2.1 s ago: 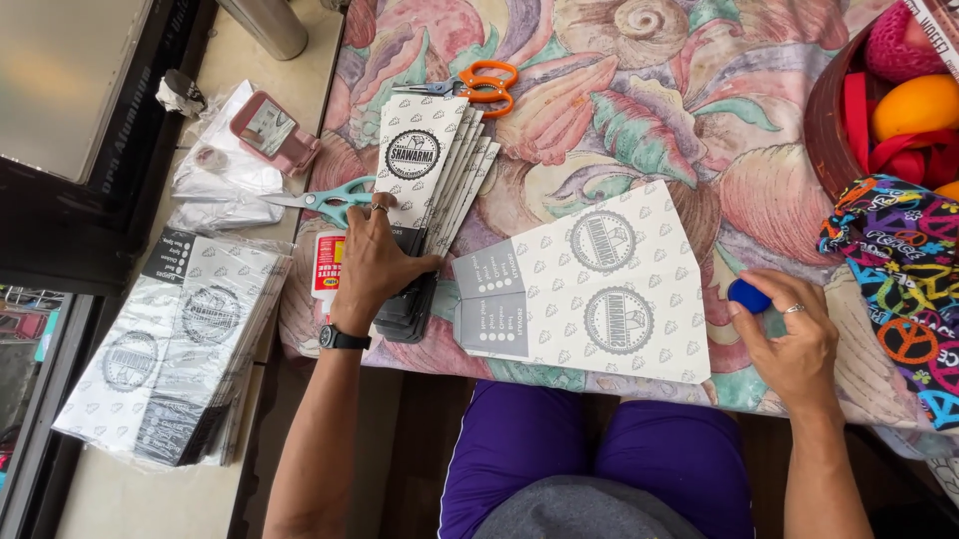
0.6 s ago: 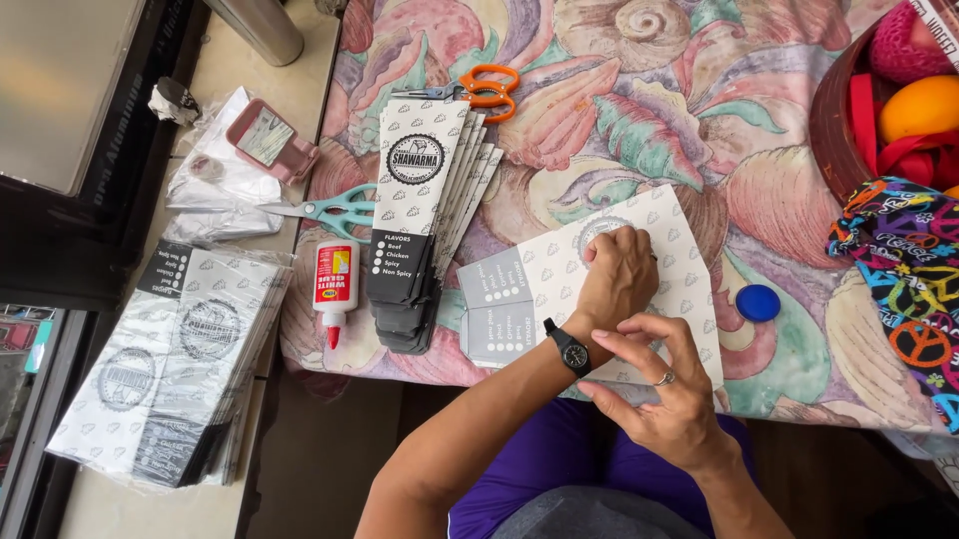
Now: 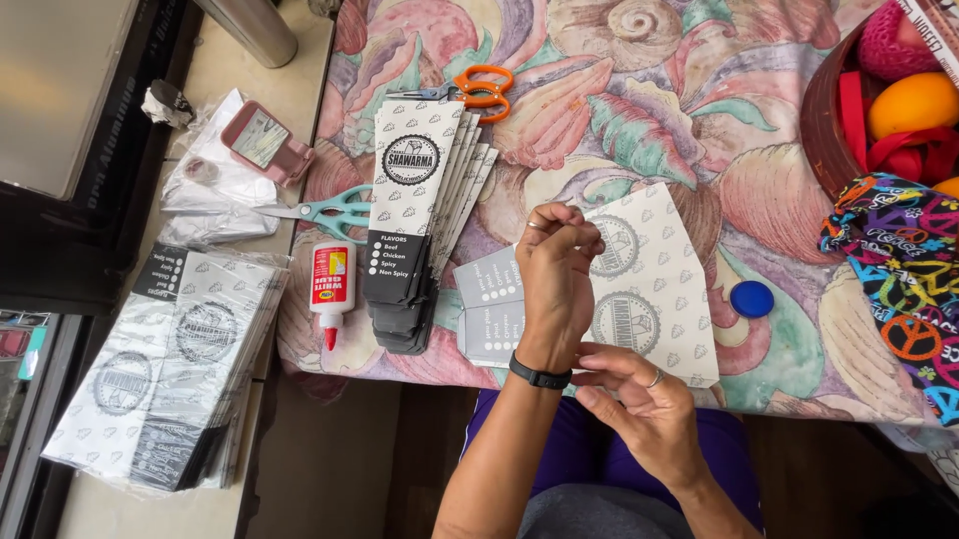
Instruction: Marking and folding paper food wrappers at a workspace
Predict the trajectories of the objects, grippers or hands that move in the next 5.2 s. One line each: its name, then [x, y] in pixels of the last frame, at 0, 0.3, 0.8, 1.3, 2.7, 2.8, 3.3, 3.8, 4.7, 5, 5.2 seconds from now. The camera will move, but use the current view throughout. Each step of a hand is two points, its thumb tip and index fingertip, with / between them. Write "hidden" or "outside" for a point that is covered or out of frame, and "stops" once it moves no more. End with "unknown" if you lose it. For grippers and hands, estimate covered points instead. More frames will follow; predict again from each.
printed shawarma paper wrapper: [599, 292] [599, 292] [599, 292] [599, 292] [581, 289] stops
left hand: [591, 232]/[568, 221] [588, 244]/[559, 231] [594, 252]/[562, 238] [586, 255]/[558, 243] [493, 368]/[467, 301] [490, 368]/[470, 307] [499, 371]/[481, 325] stops
right hand: [583, 396]/[582, 363] [574, 397]/[574, 380] [578, 403]/[582, 388] [572, 408]/[576, 394] [688, 396]/[700, 342] [689, 392]/[701, 342] [649, 380]/[665, 348] [608, 370]/[607, 362] [609, 369]/[604, 360] [602, 371]/[607, 362] [599, 367]/[606, 358]

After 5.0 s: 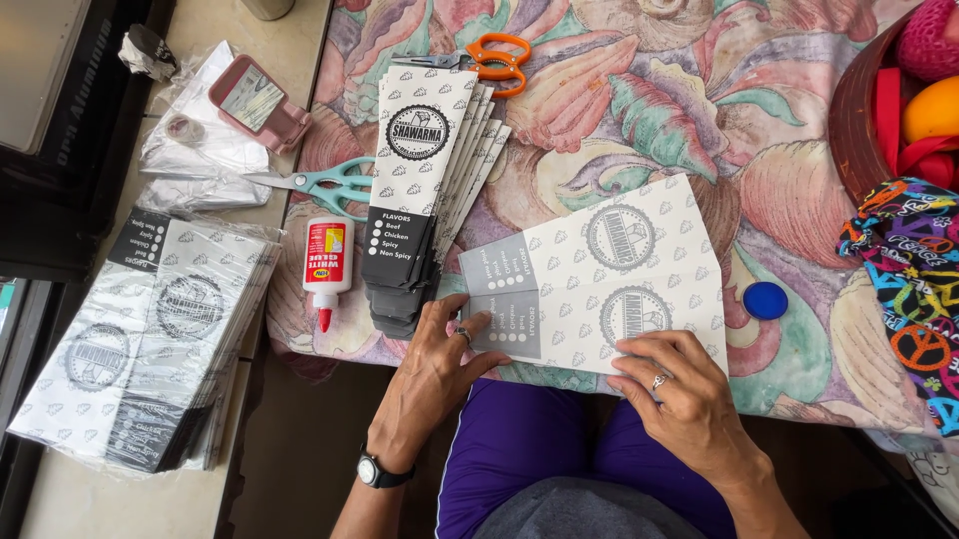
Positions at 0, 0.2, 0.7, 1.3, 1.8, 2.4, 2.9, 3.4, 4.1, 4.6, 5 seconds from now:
left hand: [503, 358]/[485, 319] [503, 358]/[485, 319] [506, 362]/[485, 318] [506, 361]/[485, 319] [529, 368]/[505, 328] [524, 355]/[516, 344] [525, 349]/[521, 341] [491, 358]/[488, 345] [485, 355]/[479, 345] [481, 339]/[476, 339] [488, 339]/[478, 342]
right hand: [610, 371]/[616, 362] [607, 367]/[615, 358] [603, 366]/[615, 357] [606, 363]/[616, 357] [609, 353]/[616, 349] [608, 350]/[619, 351] [554, 363]/[560, 349] [549, 353]/[550, 353] [542, 352]/[549, 353] [544, 352]/[558, 352] [546, 344]/[558, 349]

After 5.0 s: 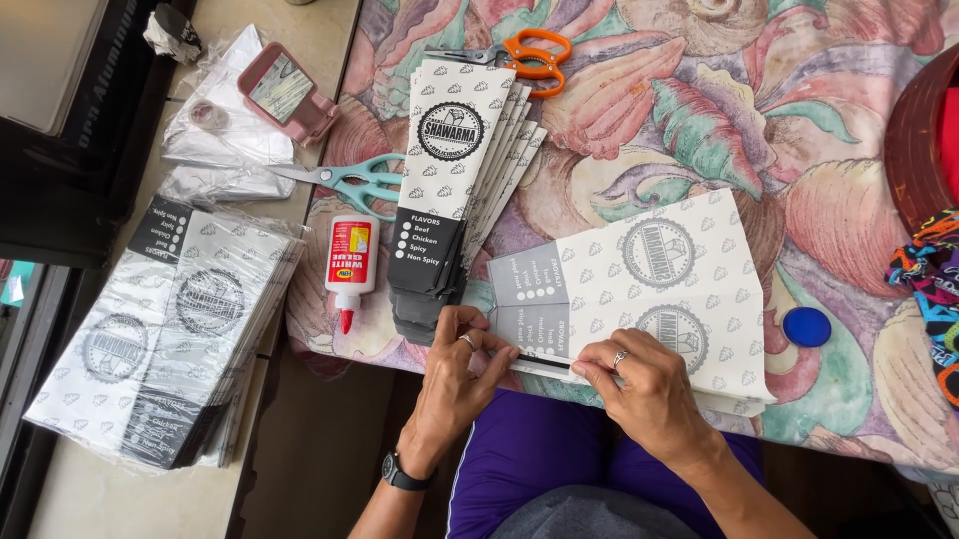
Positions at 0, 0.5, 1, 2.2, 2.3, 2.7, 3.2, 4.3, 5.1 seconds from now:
left hand: [514, 350]/[503, 351] [515, 348]/[504, 350] [516, 347]/[505, 350] [525, 396]/[548, 360] [518, 396]/[550, 358] [567, 413]/[578, 366] [567, 419]/[585, 365] [570, 432]/[612, 370] [537, 385]/[628, 374]
right hand: [576, 359]/[587, 365] [578, 358]/[590, 367] [577, 358]/[588, 367] [579, 361]/[594, 367] [602, 370]/[612, 372] [619, 372]/[632, 377] [619, 372]/[639, 371] [676, 382]/[685, 385] [684, 389]/[697, 388]

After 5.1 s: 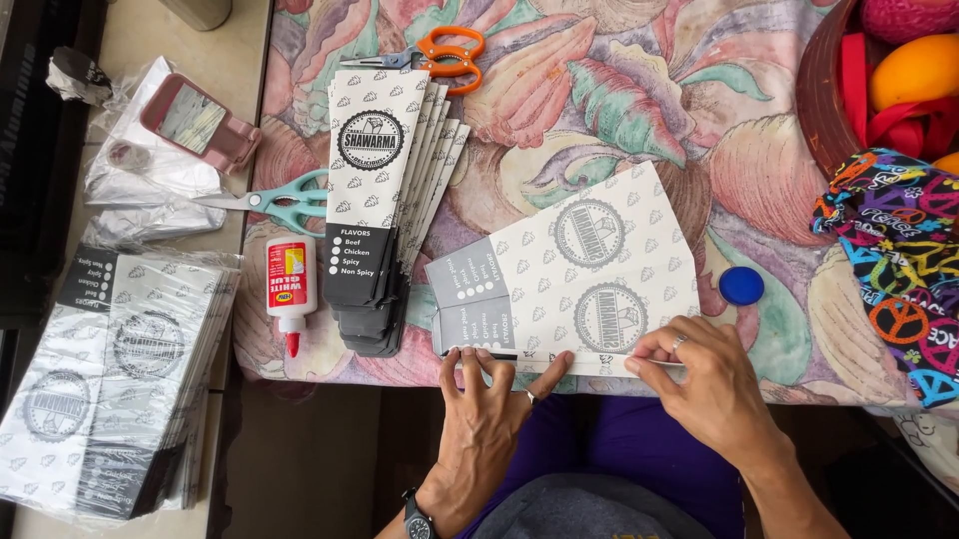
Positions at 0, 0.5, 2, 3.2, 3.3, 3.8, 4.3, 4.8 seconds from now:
blue bottle cap: [740, 286] [740, 286] [627, 373] [607, 370] [575, 371] [518, 358] [508, 358] [421, 350]
left hand: [490, 381]/[569, 358] [485, 384]/[568, 358] [493, 385]/[568, 358] [520, 383]/[522, 358] [531, 388]/[525, 356] [529, 385]/[512, 356] [542, 378]/[518, 353] [441, 357]/[424, 345]
right hand: [630, 365]/[641, 362] [638, 361]/[654, 351] [607, 388]/[612, 366] [592, 392]/[593, 368] [554, 393]/[559, 368] [505, 380]/[513, 328] [565, 375]/[561, 362] [569, 365]/[564, 362]

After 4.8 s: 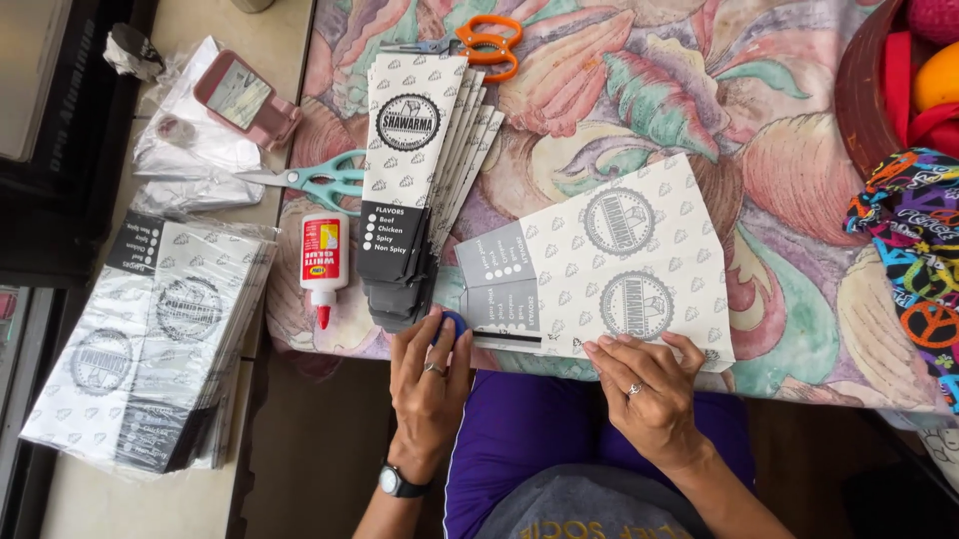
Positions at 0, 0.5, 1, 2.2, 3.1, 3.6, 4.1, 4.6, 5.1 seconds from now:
blue bottle cap: [450, 326] [437, 313] [431, 308] stops
printed shawarma paper wrapper: [596, 271] [595, 273] [595, 271] [597, 277] [602, 267] [600, 264] [603, 295] stops
left hand: [468, 335]/[453, 321] [450, 314]/[440, 301] [468, 334]/[492, 325] [577, 369]/[556, 337] [581, 361]/[559, 314] [580, 358]/[558, 314] [575, 358]/[556, 319] [520, 318]/[522, 309] [515, 308]/[518, 311]
right hand: [592, 351]/[588, 346] [590, 355]/[585, 348] [577, 364]/[584, 346] [588, 327]/[596, 343] [564, 336]/[571, 322] [590, 196]/[591, 189] [577, 316]/[579, 323] [574, 317]/[575, 321] [619, 339]/[612, 339]

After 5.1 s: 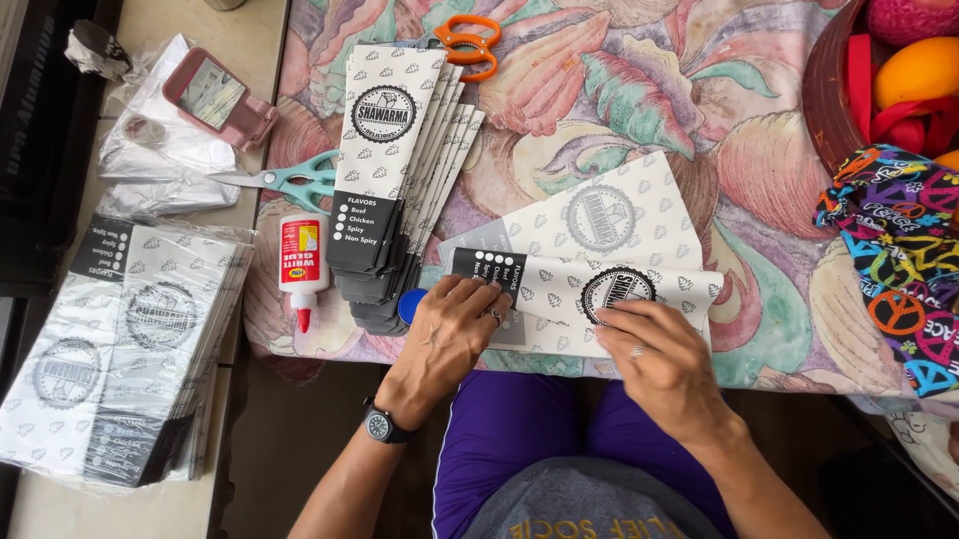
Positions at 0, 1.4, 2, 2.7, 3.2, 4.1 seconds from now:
blue bottle cap: [412, 305] [412, 305] [412, 305] [412, 305] [414, 307] [453, 256]
left hand: [501, 305]/[504, 308] [517, 318]/[531, 307] [509, 310]/[523, 318] [563, 360]/[576, 311] [560, 383]/[575, 334] [547, 352]/[580, 338]
right hand: [604, 333]/[597, 333] [643, 333]/[633, 332] [621, 335]/[621, 332] [595, 358]/[597, 329] [416, 339]/[420, 322] [450, 279]/[442, 255]

